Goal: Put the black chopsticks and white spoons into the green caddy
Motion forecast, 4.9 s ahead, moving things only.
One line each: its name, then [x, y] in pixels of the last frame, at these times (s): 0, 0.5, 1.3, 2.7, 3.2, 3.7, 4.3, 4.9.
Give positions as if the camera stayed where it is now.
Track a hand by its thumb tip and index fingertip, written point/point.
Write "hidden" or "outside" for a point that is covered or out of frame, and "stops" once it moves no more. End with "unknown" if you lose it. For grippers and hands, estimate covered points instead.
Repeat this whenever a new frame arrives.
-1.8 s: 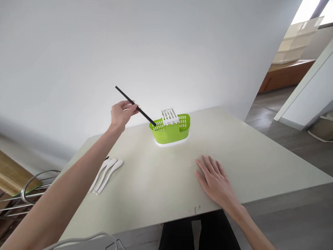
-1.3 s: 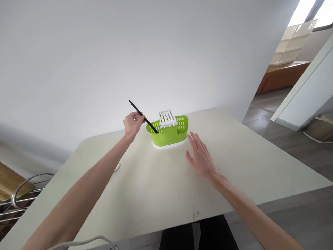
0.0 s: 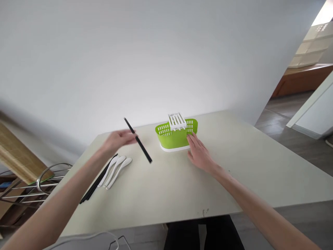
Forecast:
green utensil caddy: [176, 135] [173, 130] stops
pair of black chopsticks: [138, 140] [154, 172] stops
bunch of black chopsticks: [97, 182] [97, 182] [97, 182] [97, 170] [130, 166] [160, 168] stops
left hand: [138, 135]/[135, 132] [154, 165]/[157, 164] [102, 170]/[102, 168] [96, 177]/[98, 176] [132, 165]/[123, 168] [161, 168]/[163, 165] [140, 159]/[138, 160] [121, 175]/[110, 172]
right hand: [190, 150]/[187, 134] [188, 144]/[186, 130] [225, 177]/[224, 166] [223, 177]/[221, 167] [224, 176]/[221, 167] [223, 175]/[219, 166] [224, 175]/[220, 166] [224, 178]/[221, 168]

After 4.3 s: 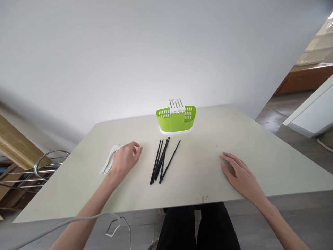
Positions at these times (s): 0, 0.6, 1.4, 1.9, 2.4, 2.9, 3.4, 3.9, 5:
white soup spoon: [115, 162] [115, 162] [139, 145] [194, 144] [203, 148] [204, 155] [202, 159] stops
white soup spoon: [110, 162] [110, 162] [137, 142] [193, 141] [203, 143] [203, 148] [199, 154] stops
white soup spoon: [108, 158] [108, 158] [134, 146] [189, 143] [199, 144] [197, 149] [194, 157] stops
left hand: [141, 148]/[138, 149] [121, 163]/[109, 160] [138, 154]/[136, 159] [187, 151]/[182, 153] [199, 154]/[191, 153] [204, 160]/[193, 158] [159, 144]/[156, 146] [158, 154]/[154, 152] [155, 154]/[154, 153]
right hand: [223, 166]/[220, 157] [223, 168]/[221, 159] [223, 166]/[220, 158] [223, 164]/[219, 156] [225, 162]/[220, 156] [225, 163]/[221, 155] [225, 164]/[221, 157] [224, 165]/[222, 159] [193, 127]/[189, 114]

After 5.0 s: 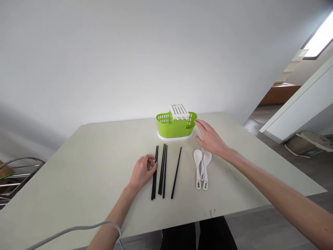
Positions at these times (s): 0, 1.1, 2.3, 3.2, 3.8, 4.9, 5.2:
pair of black chopsticks: [155, 172] [154, 173] [136, 170] [151, 99] [159, 112] stops
pair of black chopsticks: [162, 170] [162, 170] [162, 170] [162, 170] [162, 170] [162, 174] [150, 174]
left hand: [156, 163]/[154, 162] [154, 163]/[154, 161] [142, 165]/[134, 167] [151, 97]/[149, 98] [160, 114]/[159, 113] [163, 163]/[158, 162] [150, 164]/[148, 165]
right hand: [196, 134]/[193, 120] [196, 147]/[190, 135] [228, 161]/[227, 154] [228, 161]/[225, 155] stops

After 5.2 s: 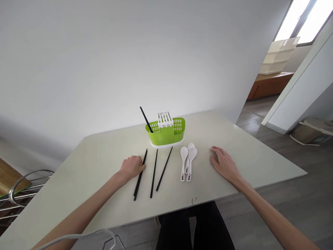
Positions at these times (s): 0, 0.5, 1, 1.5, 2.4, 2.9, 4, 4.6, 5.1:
pair of black chopsticks: [140, 174] [134, 150] [134, 148] [127, 149] [118, 156] [124, 157] [138, 117] [144, 119] [144, 121]
left hand: [142, 165]/[140, 167] [137, 148]/[137, 150] [136, 146]/[133, 147] [131, 150]/[128, 151] [125, 156]/[120, 162] [130, 158]/[124, 162] [143, 117]/[137, 121] [149, 124]/[144, 126] [140, 128]/[141, 134]

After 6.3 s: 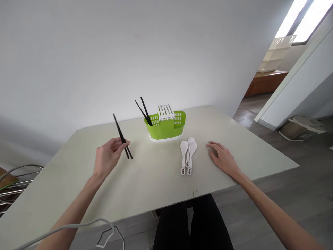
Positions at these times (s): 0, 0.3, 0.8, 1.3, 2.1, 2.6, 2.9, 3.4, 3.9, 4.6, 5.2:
pair of black chopsticks: [122, 137] [122, 139] [124, 143] [151, 158] [154, 163] [110, 116] [127, 113] [139, 115] stops
left hand: [128, 143]/[127, 142] [130, 145]/[127, 144] [134, 148]/[130, 146] [158, 163]/[155, 161] [145, 154]/[147, 157] [105, 112]/[106, 115] [126, 108]/[126, 112] [147, 115]/[141, 119] [140, 117]/[138, 124] [130, 152]/[132, 158] [130, 155]/[131, 161]
right hand: [211, 151]/[206, 146] [211, 151]/[207, 147] [211, 151]/[207, 147] [166, 178]/[161, 178] [175, 177]/[169, 175] [222, 154]/[223, 149] [219, 157]/[218, 152] [219, 156]/[216, 155] [219, 156]/[216, 156] [197, 148]/[199, 148] [191, 144]/[200, 150]

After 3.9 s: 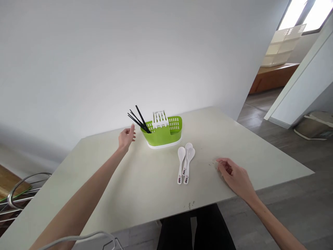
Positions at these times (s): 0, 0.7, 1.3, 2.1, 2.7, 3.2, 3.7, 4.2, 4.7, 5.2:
white soup spoon: [188, 165] [188, 165] [191, 167] [143, 124] [142, 131] stops
white soup spoon: [186, 158] [186, 158] [186, 158] [186, 158] [186, 158] [186, 158] [188, 160] [191, 147] [129, 123] [135, 134]
left hand: [136, 126]/[136, 132] [128, 161]/[130, 166] [128, 164]/[130, 170] [128, 162]/[130, 169] [127, 163]/[129, 169] [129, 162]/[130, 168] [129, 162]/[130, 167] [129, 162]/[130, 168] stops
right hand: [219, 164]/[216, 164] [196, 155]/[198, 154] [187, 152]/[198, 157] [139, 115]/[144, 116] [139, 133]/[143, 134] [177, 143]/[179, 144] [189, 147]/[191, 152] [194, 133]/[197, 133] [137, 108]/[140, 106] [143, 130]/[145, 133]

